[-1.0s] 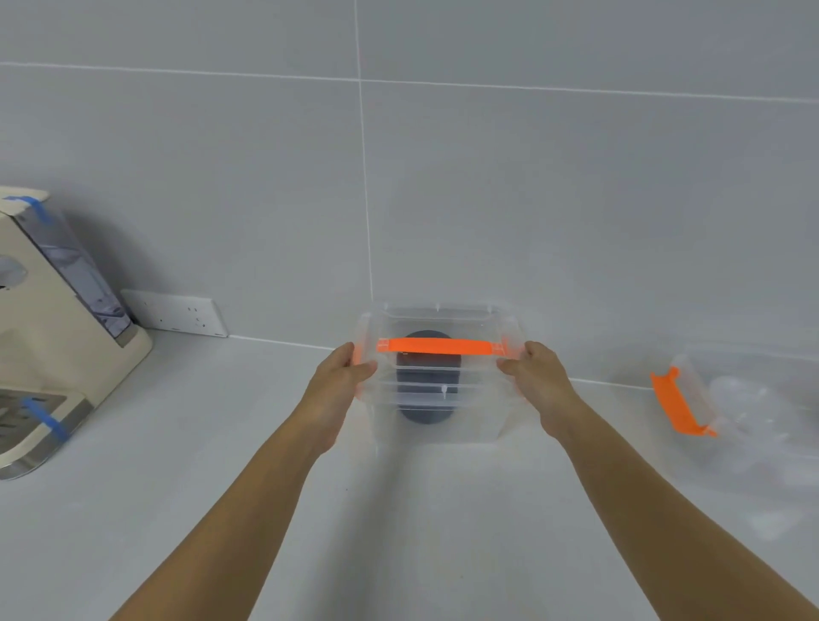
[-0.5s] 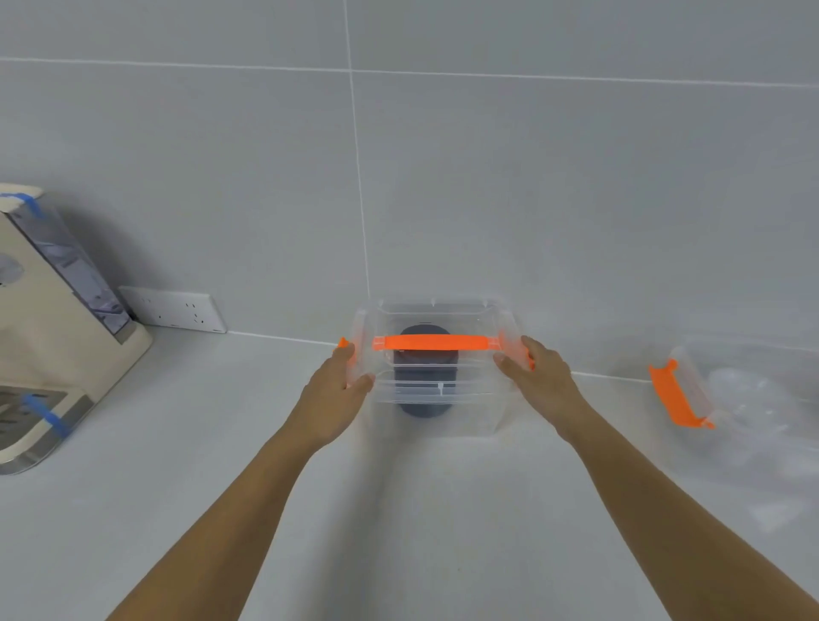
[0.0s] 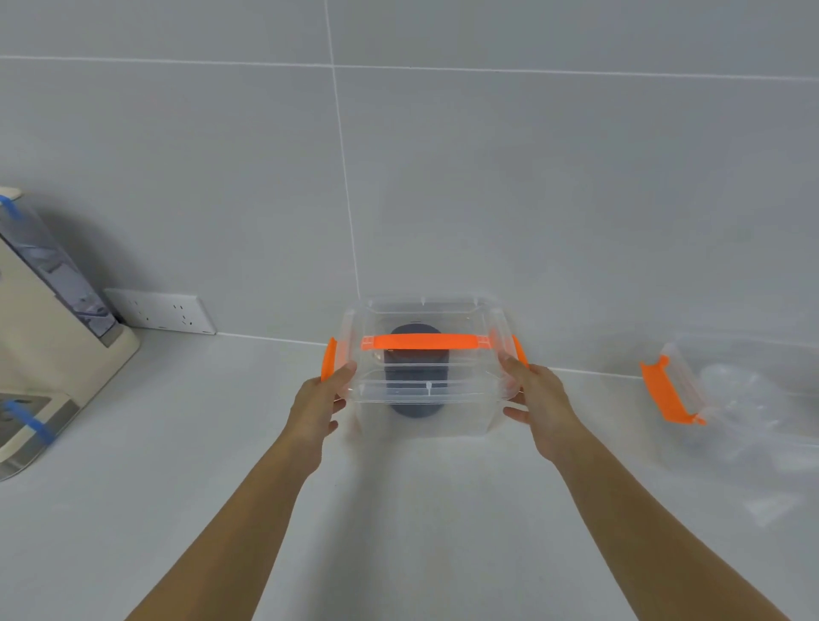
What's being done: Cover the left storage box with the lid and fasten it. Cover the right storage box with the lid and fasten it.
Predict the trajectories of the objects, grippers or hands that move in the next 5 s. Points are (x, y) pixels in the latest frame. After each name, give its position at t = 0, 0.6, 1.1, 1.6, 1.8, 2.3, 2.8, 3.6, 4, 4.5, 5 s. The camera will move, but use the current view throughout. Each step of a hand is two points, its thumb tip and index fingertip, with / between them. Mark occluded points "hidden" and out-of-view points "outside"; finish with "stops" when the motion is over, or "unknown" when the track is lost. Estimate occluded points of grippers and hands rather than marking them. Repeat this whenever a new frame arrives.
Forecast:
left hand: (349, 359)/(345, 372) (348, 357)/(339, 359) (344, 358)/(346, 363) (345, 348)/(336, 355) (365, 330)/(343, 324) (638, 424)/(585, 358) outside outside outside outside outside
right hand: (499, 352)/(500, 365) (505, 354)/(510, 361) (509, 355)/(511, 357) (497, 364)/(509, 349) (526, 377)/(542, 331) (796, 526)/outside outside outside outside outside outside

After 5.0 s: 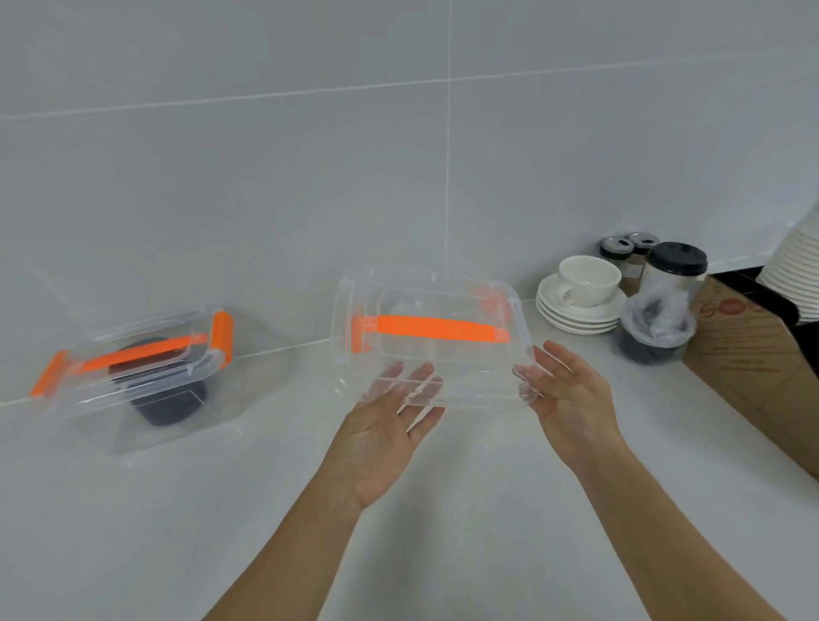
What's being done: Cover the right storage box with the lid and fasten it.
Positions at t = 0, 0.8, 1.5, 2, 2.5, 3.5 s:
clear lid with orange handle: (433, 333) (420, 284) (424, 289) stops
left hand: (417, 384)/(409, 365) (373, 313)/(378, 315) (371, 320)/(365, 299) (370, 325)/(365, 303) (366, 309)/(362, 328) (365, 311)/(363, 316)
right hand: (520, 372)/(538, 342) (494, 276)/(486, 276) (472, 297)/(486, 284) (473, 303)/(489, 287) (481, 296)/(484, 311) (495, 297)/(498, 312)

